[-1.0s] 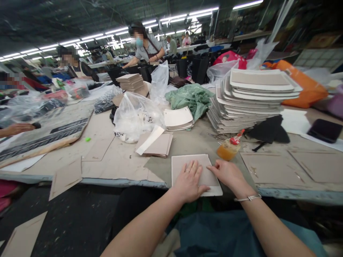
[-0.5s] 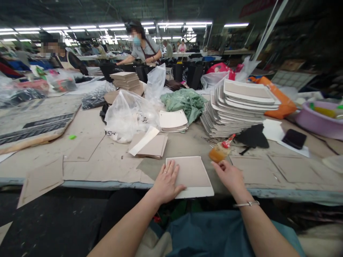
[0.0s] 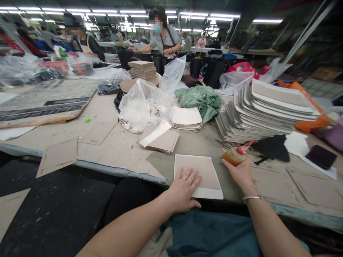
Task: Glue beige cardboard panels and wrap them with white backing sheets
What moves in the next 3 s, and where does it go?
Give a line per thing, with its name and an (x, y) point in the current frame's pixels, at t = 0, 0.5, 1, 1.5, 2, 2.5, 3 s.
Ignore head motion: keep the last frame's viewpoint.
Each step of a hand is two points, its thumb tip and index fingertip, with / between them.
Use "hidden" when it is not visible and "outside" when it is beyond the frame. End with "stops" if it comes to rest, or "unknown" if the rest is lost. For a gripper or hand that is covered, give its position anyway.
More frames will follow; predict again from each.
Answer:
amber glue bottle with red nozzle: (234, 156) (228, 157) (210, 170) (198, 170) (211, 171) (231, 173) (199, 170)
left hand: (204, 206)/(202, 178) (202, 206)/(201, 178) (199, 199)/(203, 181) (198, 199)/(203, 181) (198, 203)/(203, 180) (196, 204)/(201, 181) (197, 208)/(203, 181)
right hand: (224, 159)/(240, 151) (220, 164)/(237, 152) (214, 176)/(215, 166) (205, 177)/(199, 167) (216, 176)/(211, 167) (237, 178)/(234, 169) (206, 176)/(200, 166)

